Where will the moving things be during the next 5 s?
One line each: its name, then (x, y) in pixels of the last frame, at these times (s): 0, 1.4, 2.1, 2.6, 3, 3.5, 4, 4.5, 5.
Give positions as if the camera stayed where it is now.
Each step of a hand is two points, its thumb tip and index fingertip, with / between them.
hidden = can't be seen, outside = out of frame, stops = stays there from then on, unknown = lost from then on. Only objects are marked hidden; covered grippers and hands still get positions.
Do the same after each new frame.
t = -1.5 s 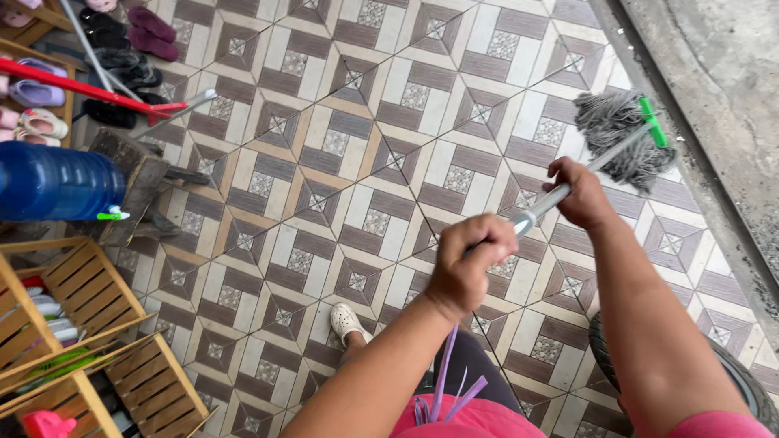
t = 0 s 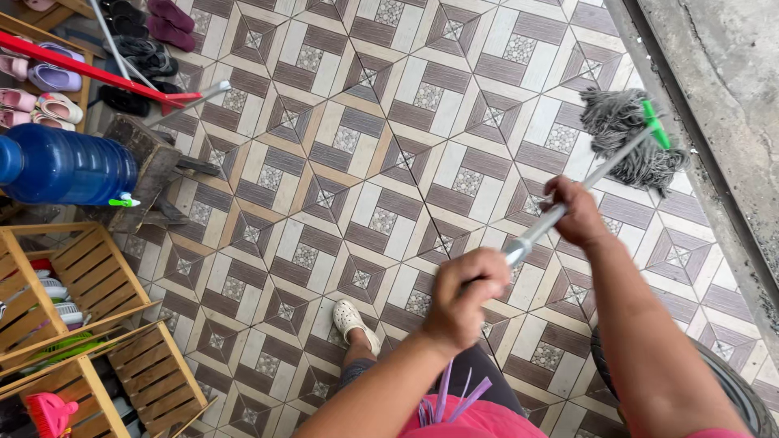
gray string mop with green clamp and silver handle: (601, 172) (565, 206) (581, 206) (568, 193) (619, 191) (579, 180) (535, 155) (480, 125) (482, 140)
left hand: (485, 287)/(486, 291) (438, 314)/(437, 323) (445, 266)/(446, 273) (411, 229)/(418, 236) (471, 231)/(474, 240) (434, 246)/(441, 252) (395, 231)/(401, 239) (369, 265)/(372, 263) (305, 263)/(314, 271)
right hand: (540, 209)/(538, 198) (518, 243)/(524, 230) (529, 229)/(533, 216) (514, 206)/(517, 195) (551, 206)/(554, 195) (525, 201)/(522, 187) (496, 178)/(502, 166) (473, 160)/(472, 148) (451, 164)/(457, 153)

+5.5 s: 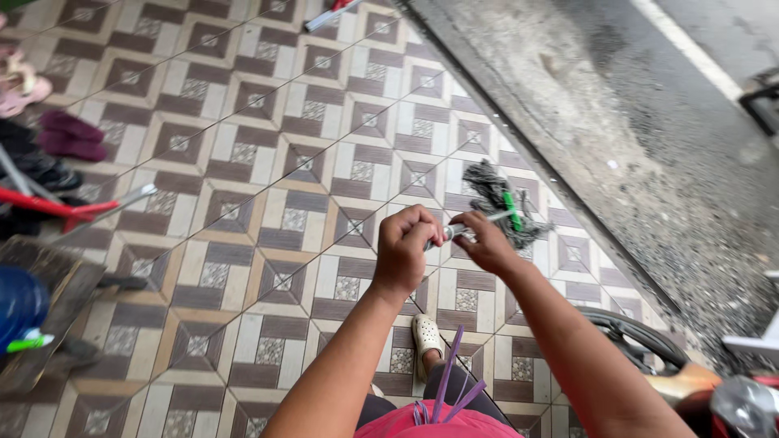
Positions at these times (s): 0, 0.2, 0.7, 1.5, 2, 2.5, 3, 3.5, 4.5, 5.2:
gray string mop with green clamp and silver handle: (493, 218) (501, 209) (501, 208) (523, 208) (569, 237) (561, 254) (514, 239) (549, 265) (467, 260) (440, 238)
left hand: (429, 226)/(435, 236) (449, 228)/(452, 238) (459, 231)/(467, 240) (492, 208)/(502, 221) (523, 226)/(533, 239) (494, 239)/(503, 252) (461, 219)/(474, 234) (483, 232)/(493, 248) (386, 258)/(394, 273) (349, 242)/(356, 254)
right hand: (455, 240)/(454, 224) (463, 233)/(461, 216) (464, 233)/(469, 215) (478, 223)/(482, 203) (506, 241)/(512, 227) (495, 256)/(501, 245) (458, 237)/(460, 221) (479, 256)/(484, 243) (418, 249)/(415, 244) (408, 246)/(403, 243)

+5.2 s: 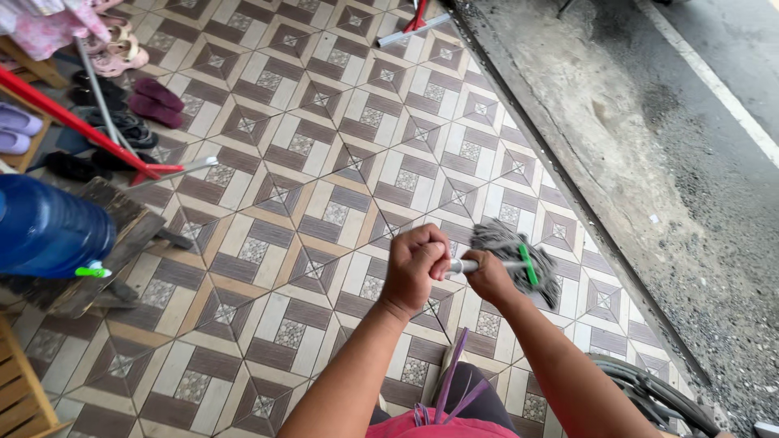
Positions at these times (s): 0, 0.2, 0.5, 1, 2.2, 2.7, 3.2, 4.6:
gray string mop with green clamp and silver handle: (511, 264) (545, 255) (534, 175) (557, 122) (490, 139) (520, 132) (520, 132) (525, 154)
left hand: (439, 246)/(442, 259) (481, 233)/(483, 245) (500, 178)/(502, 192) (560, 101)/(562, 119) (425, 146)/(430, 160) (467, 138)/(472, 152) (468, 126)/(473, 143) (451, 153)/(458, 167)
right hand: (466, 268)/(461, 263) (498, 263)/(488, 256) (487, 206)/(480, 200) (493, 163)/(494, 153) (444, 188)/(454, 192) (472, 183)/(482, 186) (467, 180)/(476, 184) (479, 199)/(482, 200)

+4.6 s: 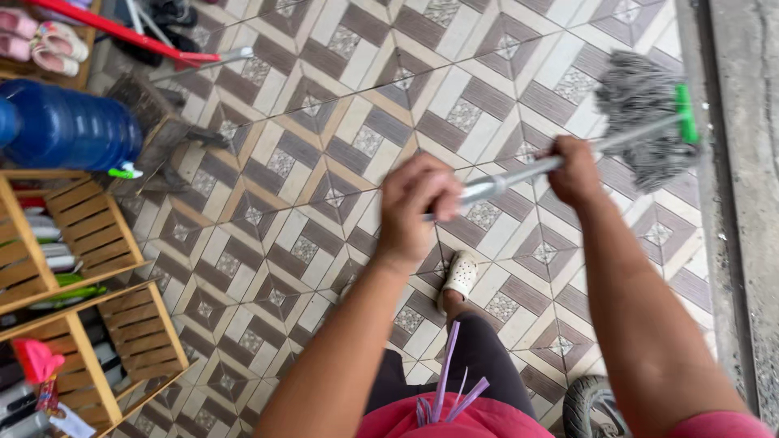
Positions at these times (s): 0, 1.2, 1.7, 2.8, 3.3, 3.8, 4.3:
gray string mop with green clamp and silver handle: (609, 142) (569, 199) (542, 213) (528, 118) (439, 146) (422, 253) (290, 316)
left hand: (425, 181)/(433, 203) (386, 241)/(392, 269) (336, 296)/(350, 314) (356, 225)/(364, 233) (131, 302)/(175, 314) (209, 318)/(231, 330) (28, 414)/(69, 415)
right hand: (537, 159)/(538, 162) (500, 210)/(510, 214) (464, 227)/(482, 228) (462, 145)/(477, 130) (384, 170)/(403, 168) (399, 232)/(414, 234) (305, 275)/(315, 275)

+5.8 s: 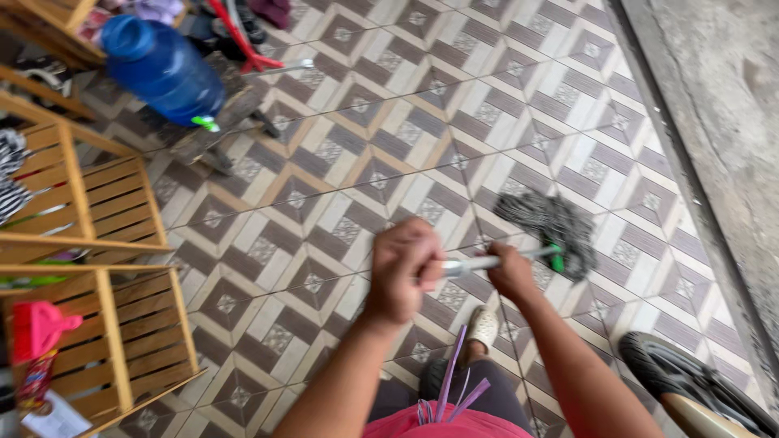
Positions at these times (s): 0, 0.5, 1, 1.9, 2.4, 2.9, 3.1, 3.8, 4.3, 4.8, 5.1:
gray string mop with green clamp and silver handle: (528, 254) (452, 261) (556, 307) (457, 351) (343, 362) (448, 421) (400, 417) (320, 394) (133, 422) (283, 372) outside
left hand: (427, 237)/(433, 259) (256, 265)/(287, 283) (454, 257)/(454, 275) (335, 341)/(335, 361) (66, 433)/outside (309, 404)/(313, 425) (223, 424)/outside outside outside outside outside
right hand: (486, 259)/(481, 258) (414, 256)/(425, 263) (508, 286)/(510, 288) (433, 305)/(442, 313) (335, 308)/(345, 314) (419, 361)/(427, 368) (380, 349)/(388, 355) (324, 338)/(333, 341) (200, 348)/(209, 345) (315, 323)/(320, 323) (199, 375)/(216, 370)

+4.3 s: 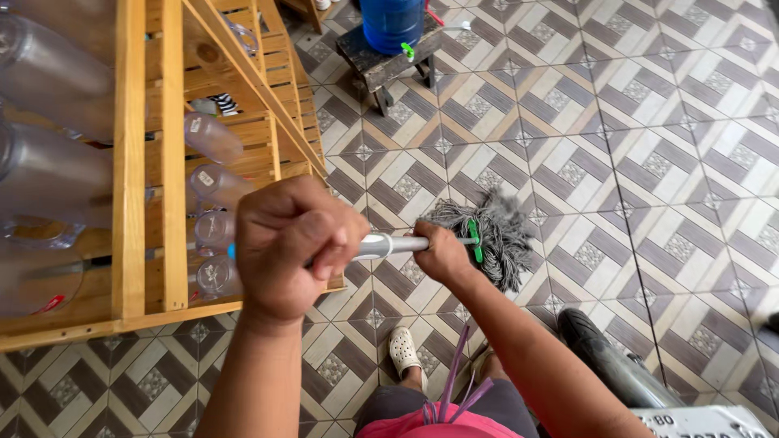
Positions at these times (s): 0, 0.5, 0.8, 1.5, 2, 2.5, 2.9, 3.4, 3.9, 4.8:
gray string mop with green clamp and silver handle: (465, 241) (535, 257) (442, 255) (505, 281) (455, 354) (401, 384) outside (295, 403) outside outside
left hand: (331, 216)/(340, 239) (451, 249)/(449, 272) (424, 420)/(411, 414) (445, 330)/(437, 351) (346, 355)/(336, 374) outside outside outside outside outside
right hand: (414, 239)/(416, 240) (484, 256)/(486, 257) (412, 261)/(422, 263) (469, 281)/(478, 285) (432, 324)/(440, 332) (385, 339)/(391, 347) (376, 381)/(380, 392) (331, 326)/(339, 341) (374, 421)/(375, 434) outside

